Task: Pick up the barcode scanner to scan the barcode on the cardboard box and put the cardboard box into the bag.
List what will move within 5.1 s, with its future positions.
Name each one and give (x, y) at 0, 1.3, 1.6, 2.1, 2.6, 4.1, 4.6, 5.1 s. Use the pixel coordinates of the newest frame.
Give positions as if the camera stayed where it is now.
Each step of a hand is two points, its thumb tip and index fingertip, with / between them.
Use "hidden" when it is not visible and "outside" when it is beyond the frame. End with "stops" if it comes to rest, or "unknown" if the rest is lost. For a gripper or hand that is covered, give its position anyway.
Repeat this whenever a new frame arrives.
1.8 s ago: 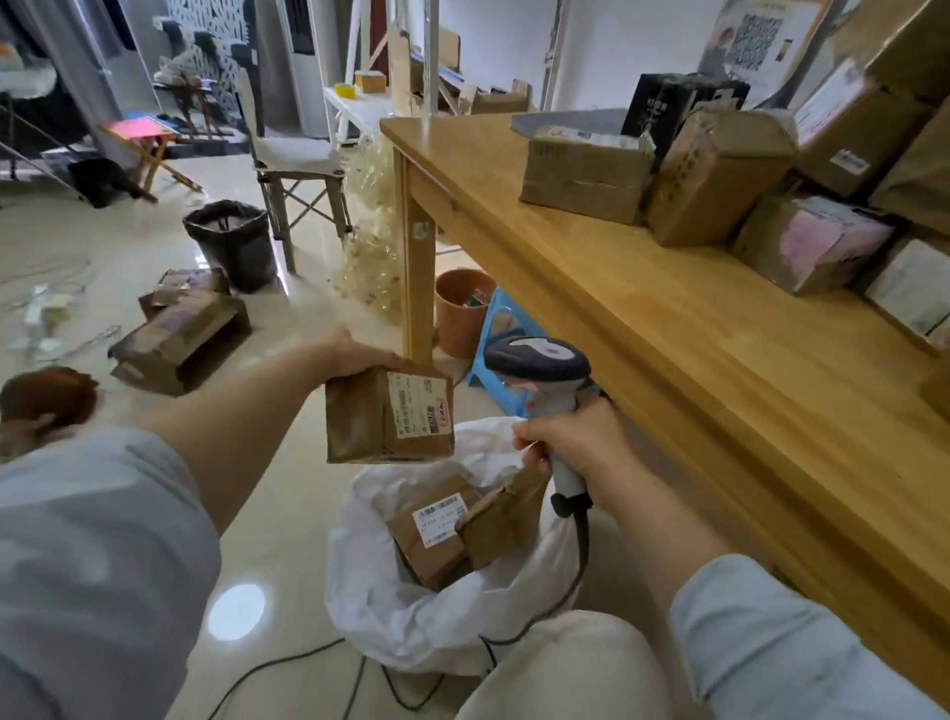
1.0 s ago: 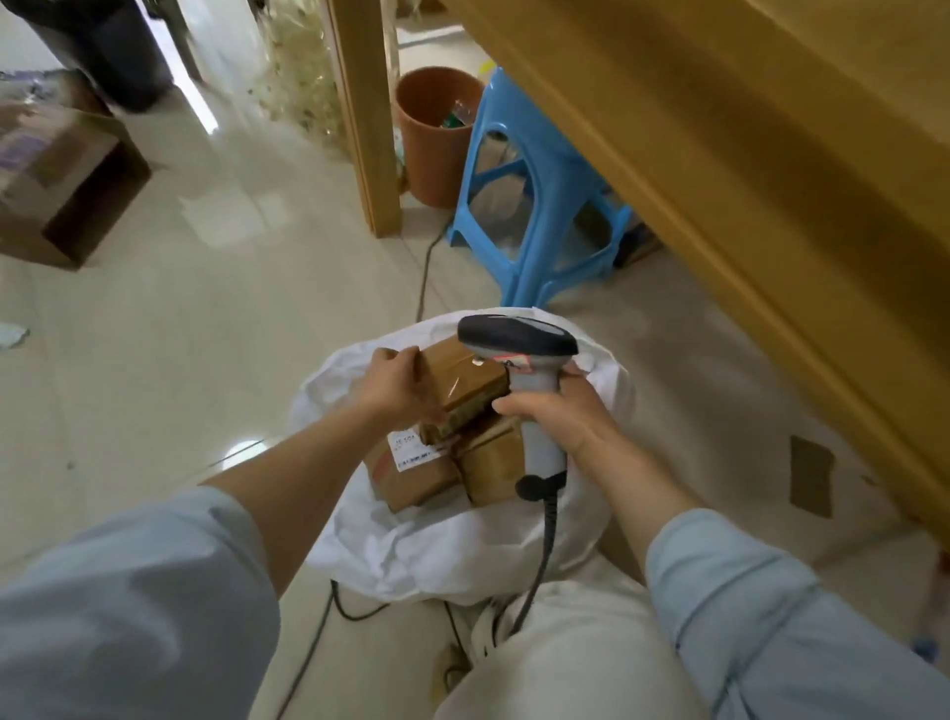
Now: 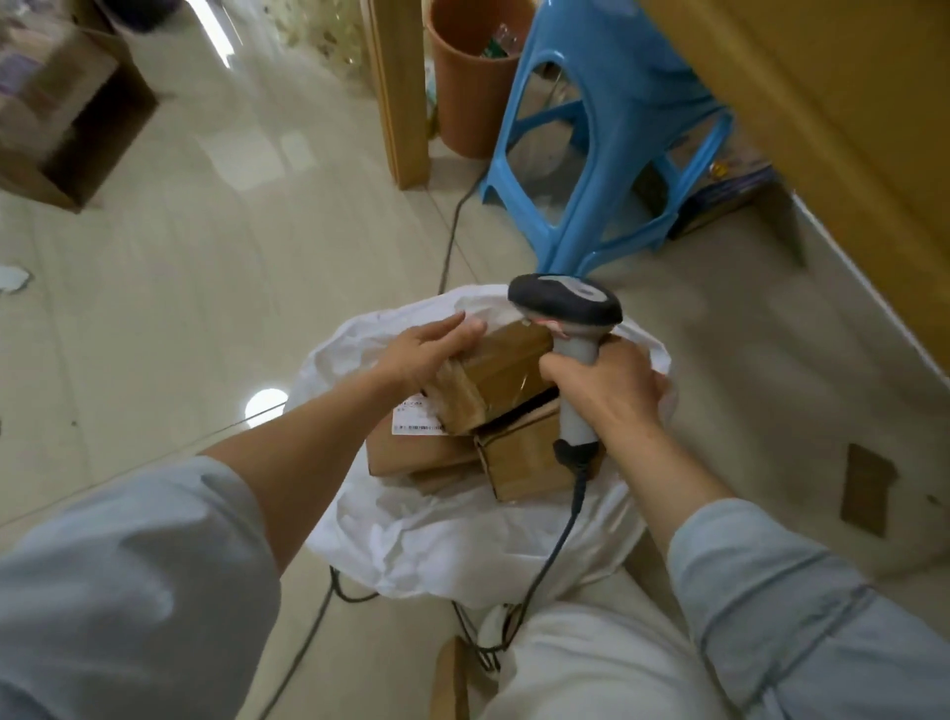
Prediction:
grey and black barcode scanner: (574, 350) (522, 352) (524, 347) (536, 342) (589, 316) (927, 285) hidden hidden
white woven bag: (475, 453) (487, 436) (493, 436) (488, 445) (418, 426) (508, 330) stops
small taped brown cardboard box: (490, 376) (468, 365) (468, 365) (468, 365) (468, 365) hidden hidden hidden
flat cardboard box with barcode label: (416, 435) (392, 404) (386, 366) (386, 366) (386, 366) hidden hidden hidden
left hand: (489, 316)/(472, 317) (350, 384)/(350, 398) (309, 396)/(305, 393) (342, 362)/(329, 363) (282, 270)/(272, 299) (182, 171)/(79, 83) unknown
right hand: (542, 350)/(566, 358) (491, 354)/(537, 335) (497, 350)/(534, 338) (516, 356)/(537, 338) (565, 348)/(576, 319) (748, 307)/(761, 303) unknown

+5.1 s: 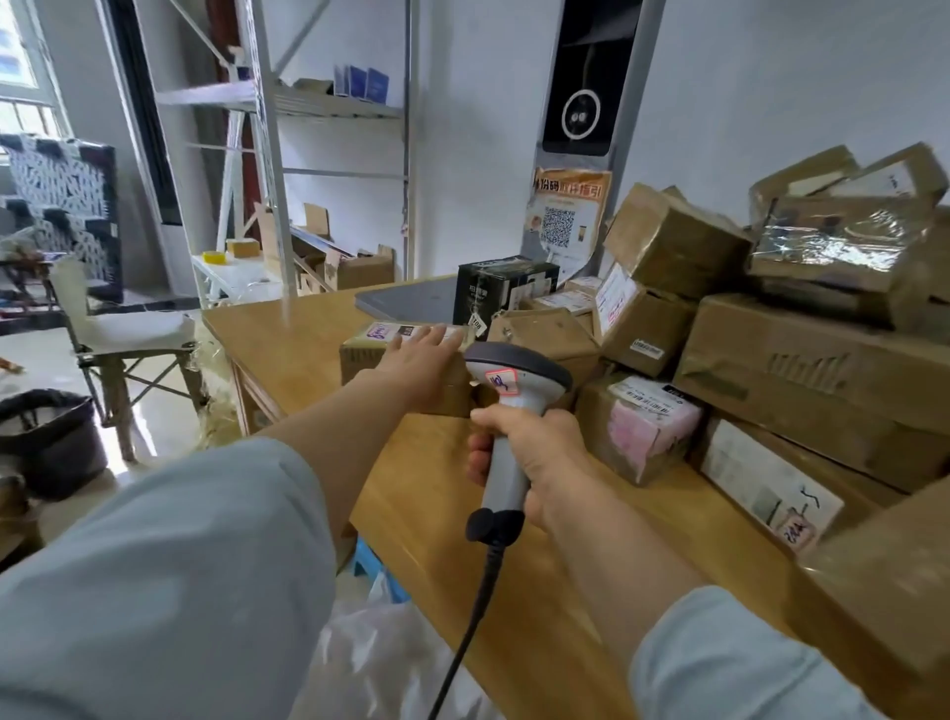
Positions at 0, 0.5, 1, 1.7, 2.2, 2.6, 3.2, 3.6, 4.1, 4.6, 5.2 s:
grey and black barcode scanner: (515, 419) (513, 417) (485, 410) (378, 575) outside outside outside outside outside (606, 573) (670, 471)
white woven bag: (383, 668) (383, 668) (383, 668) (383, 668) (383, 668) (383, 668) (383, 668) (383, 668) outside outside outside
small cardboard box with purple-logo label: (398, 367) (387, 382) (370, 397) (166, 407) outside outside outside outside outside hidden hidden
brown cardboard box with white end label: (546, 344) (546, 344) (546, 344) (546, 344) (546, 344) (546, 344) (546, 344) (546, 344) (546, 344) (546, 344) (534, 364)
left hand: (453, 389)/(459, 322) (413, 377)/(401, 360) (353, 378)/(310, 401) (187, 442)/(157, 442) (76, 511)/(35, 507) (88, 523)/(35, 521) outside outside/(312, 689) (298, 694)/(274, 688) (425, 458)/(409, 433) (537, 373)/(508, 292)
right hand: (467, 420)/(479, 429) (466, 420)/(476, 429) (436, 401)/(450, 414) (289, 572)/(308, 604) outside outside outside outside (374, 718)/outside (539, 548)/(556, 573) (616, 455)/(624, 469)

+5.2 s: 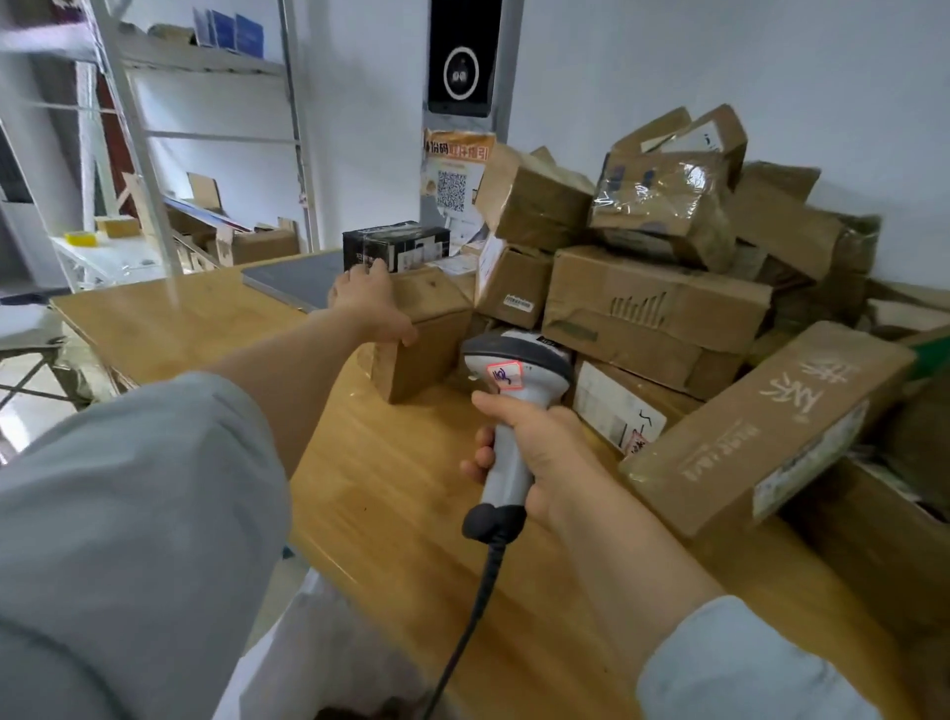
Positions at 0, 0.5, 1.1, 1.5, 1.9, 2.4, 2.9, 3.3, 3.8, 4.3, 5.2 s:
grey and black barcode scanner: (514, 413) (510, 438) (400, 425) (421, 466) (377, 531) (281, 569) (224, 549) (215, 553) (201, 577) (187, 649) outside
brown cardboard box with white end label: (420, 330) (352, 432) (304, 439) (281, 429) (181, 402) (2, 358) outside outside outside outside (343, 708)
left hand: (411, 336)/(377, 258) (319, 384)/(287, 355) (318, 393)/(270, 430) (254, 442)/(234, 434) (122, 363)/(108, 376) outside outside outside outside outside outside/(329, 683)
right hand: (465, 404)/(475, 415) (452, 440)/(464, 446) (329, 433)/(357, 418) (352, 450)/(358, 469) (284, 535)/(312, 548) (159, 581)/(192, 599) (100, 505)/(122, 555) (83, 507)/(112, 557) (61, 531)/(93, 575) (47, 674)/(91, 675) outside

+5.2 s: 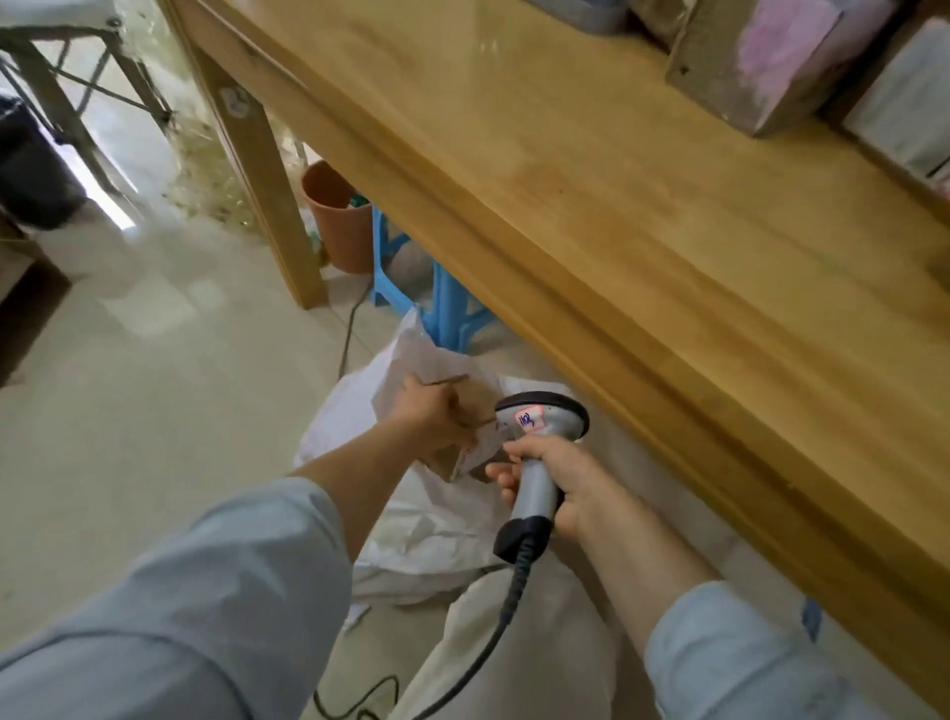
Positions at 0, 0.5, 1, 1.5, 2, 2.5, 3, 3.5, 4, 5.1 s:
grey and black barcode scanner: (539, 453) (489, 445) (495, 462) (520, 488) (715, 570) outside outside hidden hidden (808, 159)
white woven bag: (416, 475) (380, 476) (401, 478) outside stops
brown cardboard box with white end label: (457, 423) (297, 501) (379, 470) (469, 491) stops
long cardboard box with white characters: outside outside outside outside outside outside outside outside outside (296, 237)
left hand: (487, 439)/(451, 400) (320, 497)/(301, 480) (399, 505)/(361, 454) (389, 506)/(363, 434) (448, 358)/(445, 302) outside outside outside outside outside/(32, 237)
right hand: (497, 457)/(497, 463) (450, 449)/(455, 454) (458, 463)/(463, 469) (471, 488)/(473, 496) (620, 539)/(643, 590) outside outside unknown

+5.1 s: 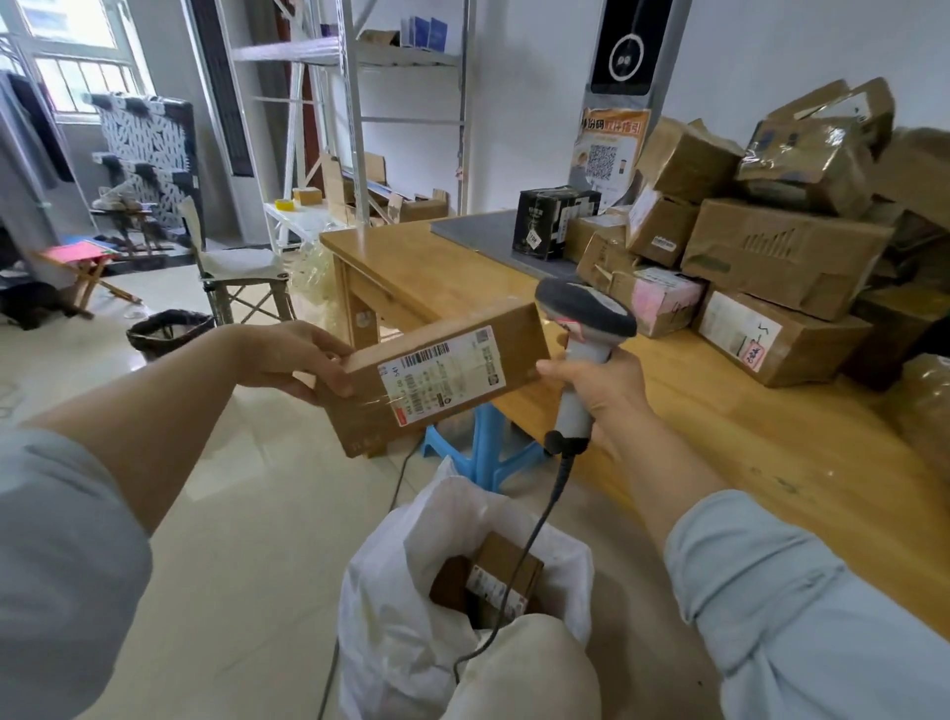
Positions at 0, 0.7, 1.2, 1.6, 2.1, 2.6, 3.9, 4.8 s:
grey and black barcode scanner: (585, 347) (535, 459) (505, 477) (512, 491) (497, 491) (418, 513) (530, 588) (400, 560)
white woven bag: (453, 591) (453, 591) (453, 591) (426, 568) (431, 549) (388, 523) (435, 543) (301, 569)
long cardboard box with white characters: (438, 376) (434, 515) (425, 538) (472, 536) (463, 538) (393, 552) (333, 585) (333, 585)
left hand: (348, 400)/(365, 371) (337, 570)/(385, 507) (342, 581)/(382, 525) (402, 565)/(393, 556) (375, 544)/(376, 547) (310, 516)/(313, 523) (356, 521)/(355, 511) (154, 585)/(153, 594)
right hand: (536, 361)/(558, 349) (497, 485)/(512, 451) (473, 518)/(478, 456) (487, 521)/(508, 486) (474, 510)/(494, 487) (396, 524)/(418, 518) (514, 588)/(514, 592) (378, 574)/(386, 574)

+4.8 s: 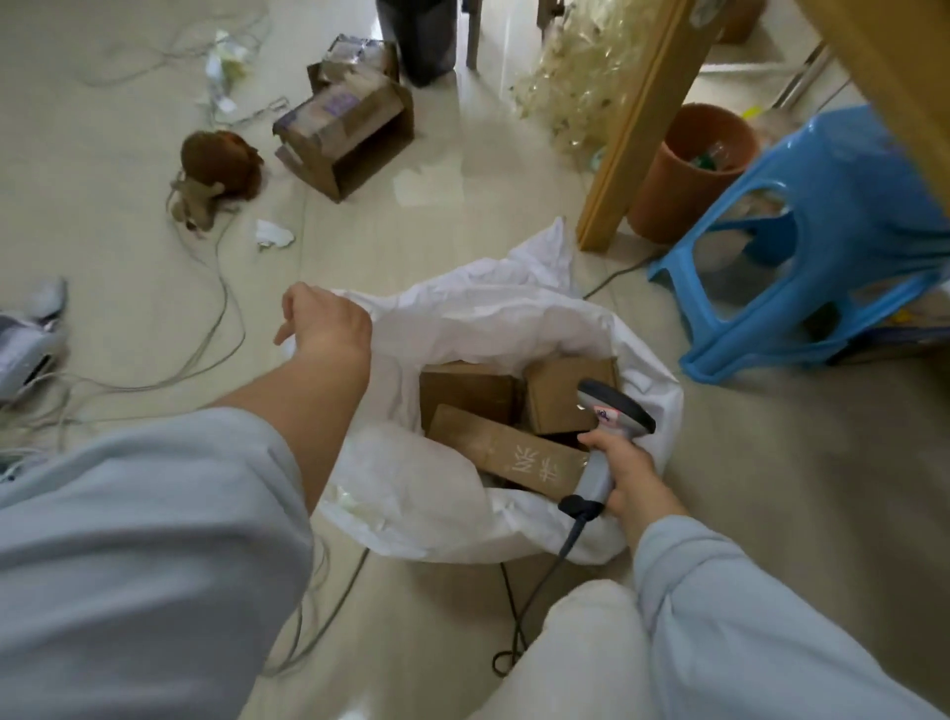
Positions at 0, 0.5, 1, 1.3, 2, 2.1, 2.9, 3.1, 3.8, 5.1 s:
grey and black barcode scanner: (607, 439) (639, 436) (639, 407) (691, 308) outside (853, 393) (809, 546) (834, 544) hidden hidden
white woven bag: (490, 416) (505, 397) (528, 391) (522, 358) (633, 503) (606, 539) (635, 536) outside stops
left hand: (322, 333)/(322, 338) (408, 336)/(372, 321) (405, 334)/(409, 339) (369, 271)/(376, 285) (426, 308)/(388, 275) (416, 403)/(402, 381) (570, 452)/(587, 415) (569, 588)/(602, 481) outside unknown
right hand: (573, 440)/(580, 443) (614, 425)/(629, 442) (614, 402)/(624, 408) (661, 309)/(679, 304) outside (792, 399)/(826, 367) (771, 548)/(769, 542) (790, 541)/(788, 535) unknown

